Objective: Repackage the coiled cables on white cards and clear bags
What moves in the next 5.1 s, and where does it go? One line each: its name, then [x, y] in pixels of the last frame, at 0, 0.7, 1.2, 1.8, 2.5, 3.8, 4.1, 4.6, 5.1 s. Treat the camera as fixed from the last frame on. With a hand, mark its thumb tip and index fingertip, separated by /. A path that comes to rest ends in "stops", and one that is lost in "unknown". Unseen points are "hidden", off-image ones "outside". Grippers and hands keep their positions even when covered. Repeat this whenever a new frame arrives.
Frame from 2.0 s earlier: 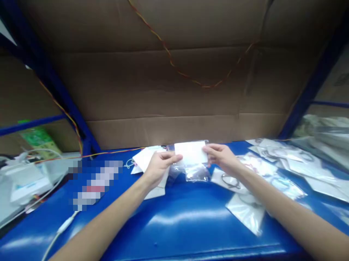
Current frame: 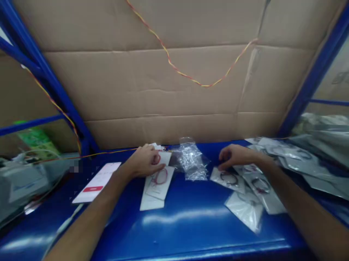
white card with dark coiled cable: [228, 178] [221, 143] [203, 184] [184, 153] [186, 159] [189, 160] [194, 154] [191, 159] [187, 153]
clear plastic bag: [228, 178] [221, 143] [203, 184] [184, 154] [186, 160] [190, 158] [191, 152] [189, 160] [188, 156]
left hand: [164, 163]/[157, 161] [170, 159]/[167, 168] [182, 173]/[198, 168] [187, 159]/[184, 152] [186, 157]/[186, 158] unknown
right hand: [220, 169]/[222, 162] [218, 137]/[222, 131] [196, 181]/[186, 150] [195, 157]/[198, 139] [194, 169]/[197, 169] [189, 168]/[189, 158] [193, 161]/[192, 156] [195, 166]/[191, 161] [199, 154]/[197, 154]

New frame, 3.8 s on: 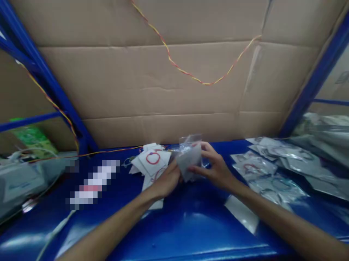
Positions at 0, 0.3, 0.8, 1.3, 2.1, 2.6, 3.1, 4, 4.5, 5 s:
white card with dark coiled cable: [190, 161] [194, 155] [192, 161] [187, 154] [161, 159] [149, 160] stops
white card with coiled cable: [261, 165] [261, 165] [261, 165] [261, 165] [261, 165] [261, 165] [257, 161] [193, 166] stops
clear plastic bag: [261, 165] [261, 165] [261, 165] [261, 165] [261, 165] [261, 165] [257, 161] [193, 166] [192, 164] [189, 163]
right hand: [189, 168]/[189, 158] [193, 162]/[193, 156] [195, 167]/[191, 161] [199, 154]/[198, 154] [195, 168]/[190, 156] [238, 159]/[243, 154] [238, 156]/[242, 153] [202, 147]/[198, 142] [193, 165]/[192, 149] [194, 165]/[187, 152]

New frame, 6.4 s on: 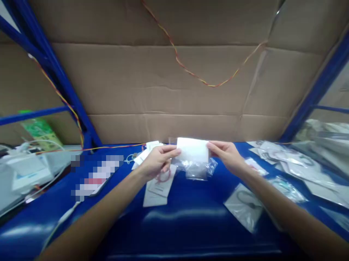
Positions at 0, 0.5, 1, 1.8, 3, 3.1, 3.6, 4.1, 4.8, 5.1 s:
white card with coiled cable: [193, 150] [172, 136] [162, 158] [160, 156] hidden hidden hidden hidden hidden hidden
clear plastic bag: [189, 151] [210, 136] [190, 155] [193, 155] hidden hidden hidden hidden hidden hidden
white card with red coiled cable: [255, 168] [255, 168] [255, 168] [242, 161] [201, 147] [201, 147] [199, 148] [194, 151] [190, 145] [171, 134]
clear plastic bag: [255, 168] [255, 168] [255, 168] [242, 161] [200, 149] [199, 148] [196, 149] [192, 152] [192, 147] [210, 134]
left hand: [184, 152]/[182, 154] [164, 137]/[162, 138] [161, 169]/[161, 162] [173, 148]/[166, 152] [186, 158]/[181, 148] [186, 154]/[180, 146] [182, 148]/[175, 143] [186, 161]/[195, 152] [187, 152]/[183, 159] [170, 140]/[171, 139]
right hand: [207, 145]/[202, 147] [226, 132]/[224, 134] [198, 168]/[194, 156] [232, 163]/[232, 152] [214, 139]/[198, 138] [212, 139]/[198, 136] [201, 151]/[201, 143] [200, 157]/[199, 154] [204, 146]/[200, 144] [220, 134]/[218, 132]

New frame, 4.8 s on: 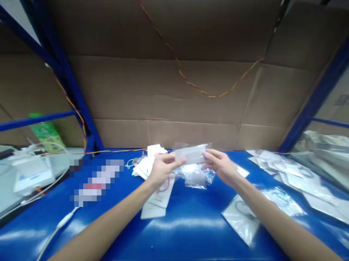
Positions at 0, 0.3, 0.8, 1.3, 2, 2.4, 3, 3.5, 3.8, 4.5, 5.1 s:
white card with red coiled cable: [190, 155] [174, 144] [161, 166] [159, 164] [159, 164] hidden hidden hidden hidden hidden hidden
clear plastic bag: [193, 155] [210, 142] [191, 161] [194, 163] hidden hidden hidden hidden hidden hidden hidden
white card with red coiled cable: [240, 170] [240, 170] [240, 170] [230, 161] [195, 164] [194, 164] [194, 167] [193, 168] [194, 168] [195, 164] [193, 160]
clear plastic bag: [240, 170] [240, 170] [240, 170] [230, 161] [195, 164] [194, 164] [193, 167] [193, 168] [193, 168] [191, 164] [190, 160]
left hand: [187, 160]/[183, 166] [171, 147]/[172, 146] [165, 170]/[166, 169] [174, 159]/[170, 166] [187, 167]/[190, 158] [185, 166]/[180, 165] [184, 165]/[182, 164] [180, 163]/[180, 163] [182, 166]/[183, 164] [173, 156]/[173, 155] [180, 165]/[187, 157]
right hand: [203, 154]/[200, 152] [220, 143]/[217, 140] [201, 162]/[198, 159] [226, 161]/[228, 161] [195, 169]/[195, 151] [195, 167]/[193, 159] [193, 170]/[190, 161] [193, 168]/[191, 160] [193, 170]/[189, 161] [200, 159]/[198, 156] [201, 161]/[198, 159]

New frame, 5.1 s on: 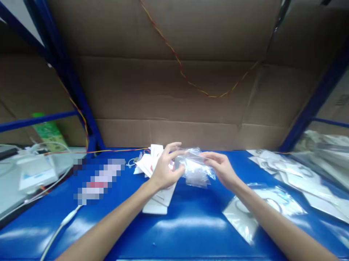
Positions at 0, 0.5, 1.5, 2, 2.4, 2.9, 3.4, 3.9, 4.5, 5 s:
white card with red coiled cable: [194, 159] [198, 160] [196, 157] [182, 145] [194, 167] [193, 170] stops
clear plastic bag: [191, 159] [195, 160] [194, 158] [216, 141] [213, 138] [196, 155] hidden hidden hidden hidden
white card with gray coiled cable: [242, 218] [242, 218] [242, 218] [242, 218] [242, 218] [242, 218] [239, 216] [229, 186] [203, 151] [198, 169]
clear plastic bag: [242, 218] [242, 218] [242, 218] [242, 218] [242, 218] [242, 218] [239, 216] [229, 186] [203, 151] [198, 169]
left hand: [181, 164]/[188, 156] [190, 161]/[194, 164] [189, 158]/[186, 160] [178, 151]/[176, 153] [193, 177]/[194, 169] [173, 154]/[169, 164] unknown
right hand: [202, 160]/[199, 158] [202, 157]/[197, 154] [208, 150]/[204, 151] [231, 140]/[228, 139] [221, 145]/[218, 135] [203, 161]/[199, 149] [246, 213]/[238, 194] [236, 199]/[221, 185] [210, 150]/[206, 148] [204, 163]/[199, 156]

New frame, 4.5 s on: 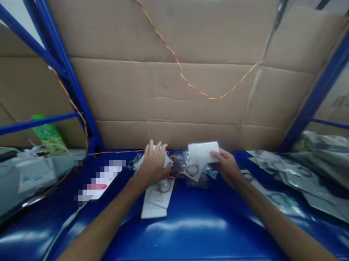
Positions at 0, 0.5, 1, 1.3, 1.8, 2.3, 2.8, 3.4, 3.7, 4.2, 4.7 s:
white card with gray coiled cable: [203, 153] [197, 170] [195, 158] [198, 157] [199, 157] [201, 157] [199, 160] [201, 161] [202, 162] [195, 156] [199, 157]
clear plastic bag: [203, 153] [197, 170] [193, 158] [196, 157] [196, 157] [198, 157] [197, 160] [199, 161] [199, 162] [195, 157] [200, 160]
left hand: [168, 162]/[167, 147] [187, 176]/[194, 176] [186, 162]/[174, 168] [186, 157]/[181, 158] [181, 152]/[184, 156] [179, 159]/[188, 158] [189, 161]/[190, 159] [194, 165]/[193, 165] [193, 168]/[193, 160] [187, 159]/[186, 156] [189, 159]/[185, 172]
right hand: [209, 151]/[206, 149] [203, 164]/[198, 157] [203, 165]/[202, 161] [206, 157]/[208, 163] [207, 156]/[205, 160] [208, 155]/[207, 155] [208, 156]/[206, 153] [209, 155]/[207, 151] [209, 156]/[206, 151] [208, 163]/[202, 153] [210, 154]/[208, 158]

